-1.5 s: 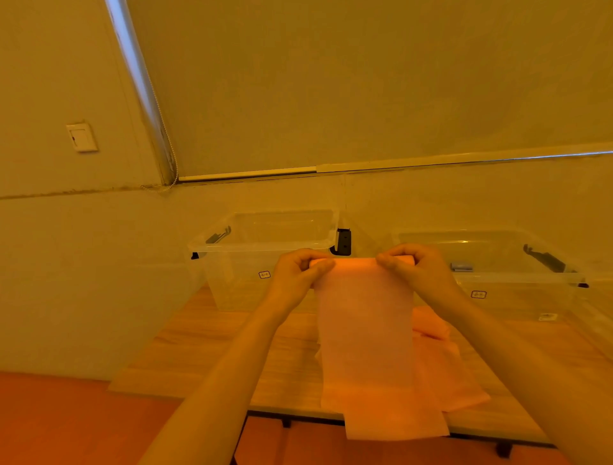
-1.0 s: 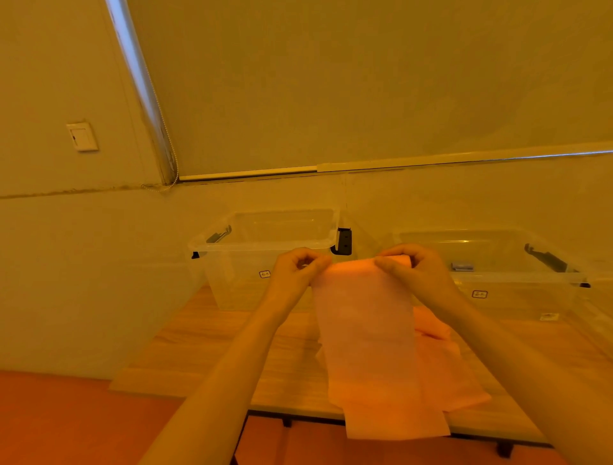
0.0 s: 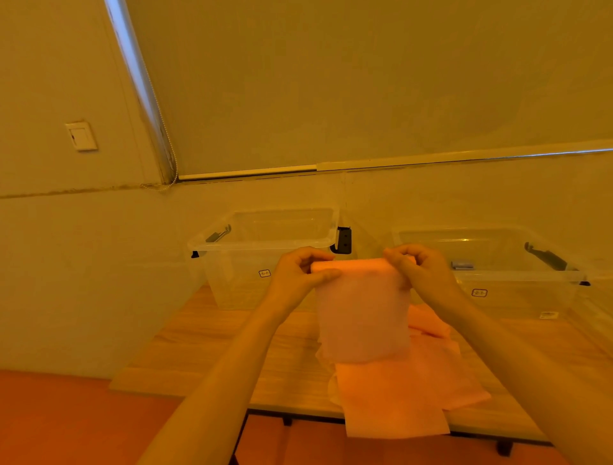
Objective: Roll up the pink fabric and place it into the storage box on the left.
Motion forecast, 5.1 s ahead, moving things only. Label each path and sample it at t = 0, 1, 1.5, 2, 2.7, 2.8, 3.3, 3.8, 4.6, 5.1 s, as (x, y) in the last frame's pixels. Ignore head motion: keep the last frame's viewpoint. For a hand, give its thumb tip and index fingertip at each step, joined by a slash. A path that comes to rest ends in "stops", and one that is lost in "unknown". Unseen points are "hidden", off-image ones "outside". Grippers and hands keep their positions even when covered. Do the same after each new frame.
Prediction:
pink fabric strip: (362, 305) (360, 293) (362, 298) (357, 289) (355, 280) (355, 280) (361, 272) (360, 270) (330, 239) (289, 215)
left hand: (339, 267)/(335, 254) (331, 254)/(332, 257) (331, 259)/(333, 262) (327, 252)/(329, 261) (326, 254)/(325, 262) (322, 249)/(323, 265) (336, 265)/(336, 264) (330, 263)/(334, 264) (316, 261)/(316, 254) (282, 226)/(280, 217)
right hand: (385, 247)/(381, 258) (373, 269)/(380, 264) (374, 264)/(374, 259) (372, 279)/(375, 260) (371, 281)/(374, 260) (371, 276)/(374, 259) (384, 253)/(378, 267) (377, 264)/(376, 263) (337, 230)/(336, 219) (286, 205)/(300, 192)

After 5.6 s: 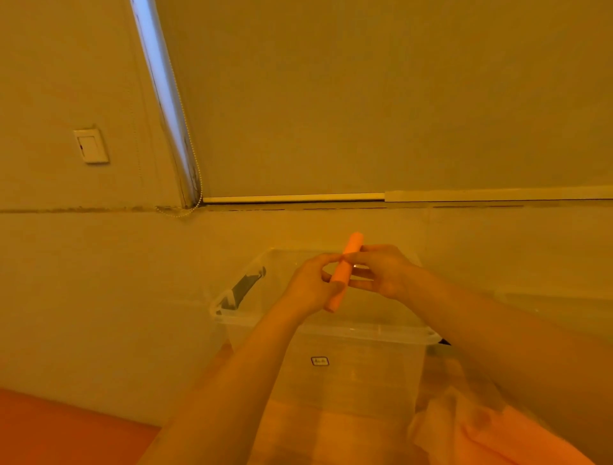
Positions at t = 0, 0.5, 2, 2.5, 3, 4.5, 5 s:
pink fabric strip: (345, 271) (335, 278) hidden (321, 351) (323, 351) hidden (336, 375)
left hand: (344, 279)/(341, 249) (336, 289)/(333, 263) unknown
right hand: (343, 260)/(347, 252) (334, 272)/(336, 266) unknown

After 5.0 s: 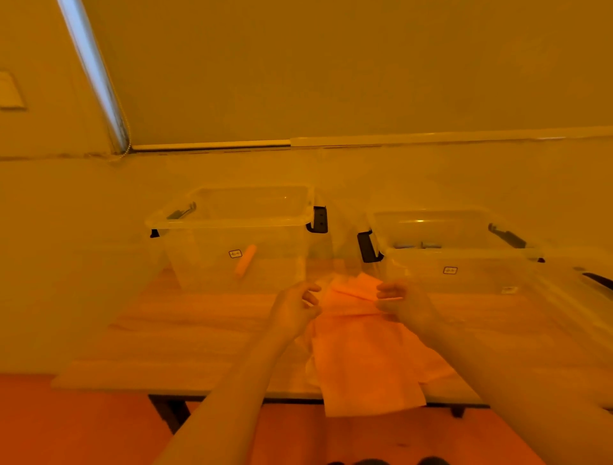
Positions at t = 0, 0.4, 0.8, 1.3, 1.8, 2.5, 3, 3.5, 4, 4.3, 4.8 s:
pink fabric strip: (369, 350) (368, 346) (370, 345) (366, 322) (363, 288) (347, 278) (321, 206) (288, 229) (293, 259) (287, 241) (309, 279)
left hand: (319, 308)/(320, 287) (323, 321)/(322, 294) (325, 308)/(325, 291) (326, 262)/(319, 245) (310, 206)/(305, 188) (297, 186)/(291, 168) (259, 69)/(253, 50) (249, 125)/(246, 116) (248, 183)/(247, 175) (243, 149)/(240, 142) (253, 201)/(250, 190)
right hand: (377, 304)/(377, 287) (386, 315)/(380, 297) (382, 300)/(380, 291) (392, 258)/(389, 248) (375, 199)/(376, 190) (368, 189)/(371, 172) (339, 64)/(346, 47) (309, 117)/(311, 110) (297, 171)/(297, 167) (293, 137)/(294, 131) (294, 194)/(298, 187)

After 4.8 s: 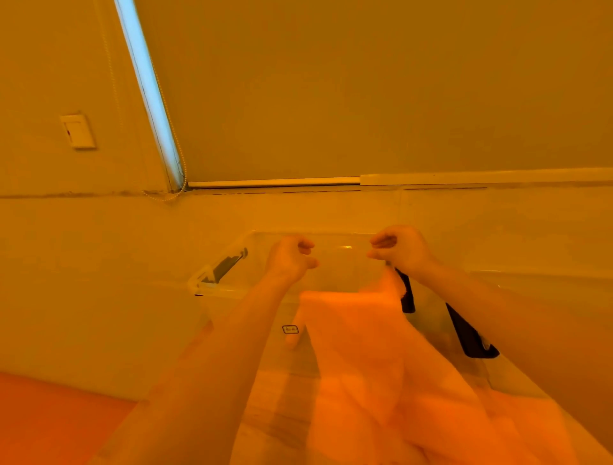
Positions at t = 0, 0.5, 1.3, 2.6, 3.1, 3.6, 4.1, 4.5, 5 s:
pink fabric strip: (378, 374) (378, 374) (383, 364) (381, 390) (377, 385) stops
left hand: (315, 261)/(311, 245) (298, 309)/(290, 290) (333, 453)/(326, 425) outside outside outside outside outside outside
right hand: (367, 253)/(372, 242) (416, 276)/(421, 269) (388, 460)/(379, 443) outside outside outside outside outside outside

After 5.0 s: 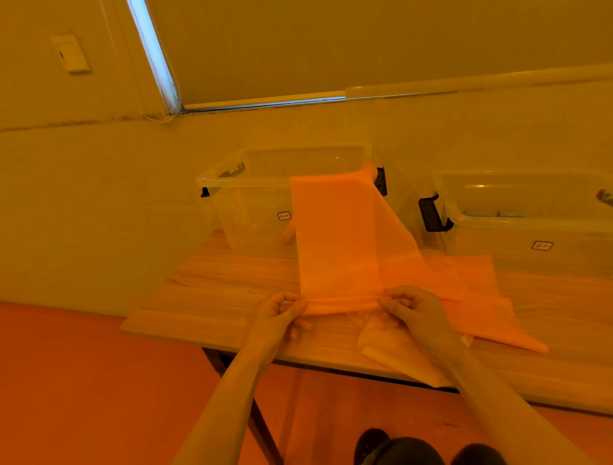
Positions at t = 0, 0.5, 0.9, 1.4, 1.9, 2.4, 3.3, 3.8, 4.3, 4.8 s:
pink fabric strip: (352, 247) (352, 247) (352, 248) (353, 247) (353, 246) (350, 249) (350, 250) (351, 250) (349, 243) (350, 233)
left hand: (304, 301)/(305, 302) (301, 304)/(309, 298) (305, 306)/(311, 304) (306, 303)/(308, 304) (311, 304)/(315, 301) (307, 302)/(313, 301) (310, 309)/(312, 299) (309, 303)/(313, 304) (311, 293)/(317, 289) (314, 259)/(324, 252)
right hand: (380, 299)/(377, 298) (385, 299)/(376, 292) (388, 296)/(378, 297) (380, 302)/(377, 290) (386, 299)/(380, 291) (383, 299)/(380, 296) (380, 304)/(377, 288) (381, 304)/(375, 297) (387, 286)/(381, 277) (405, 250)/(396, 245)

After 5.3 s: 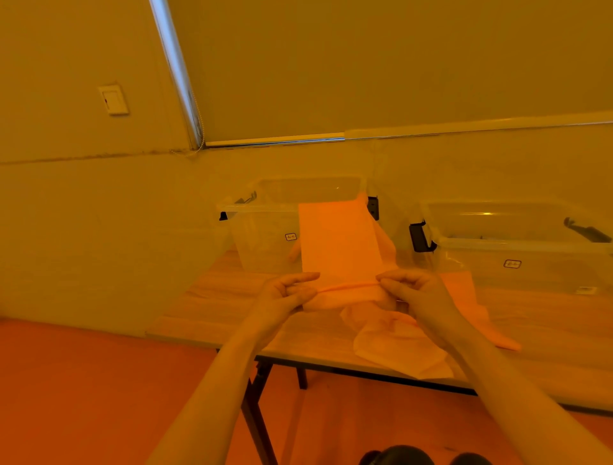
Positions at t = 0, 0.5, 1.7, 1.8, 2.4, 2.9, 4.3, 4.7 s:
left hand: (315, 290)/(321, 277) (310, 283)/(314, 284) (307, 287)/(310, 286) (306, 286)/(311, 284) (310, 291)/(313, 278) (309, 286)/(314, 284) (307, 285)/(312, 286) (304, 293)/(314, 290)

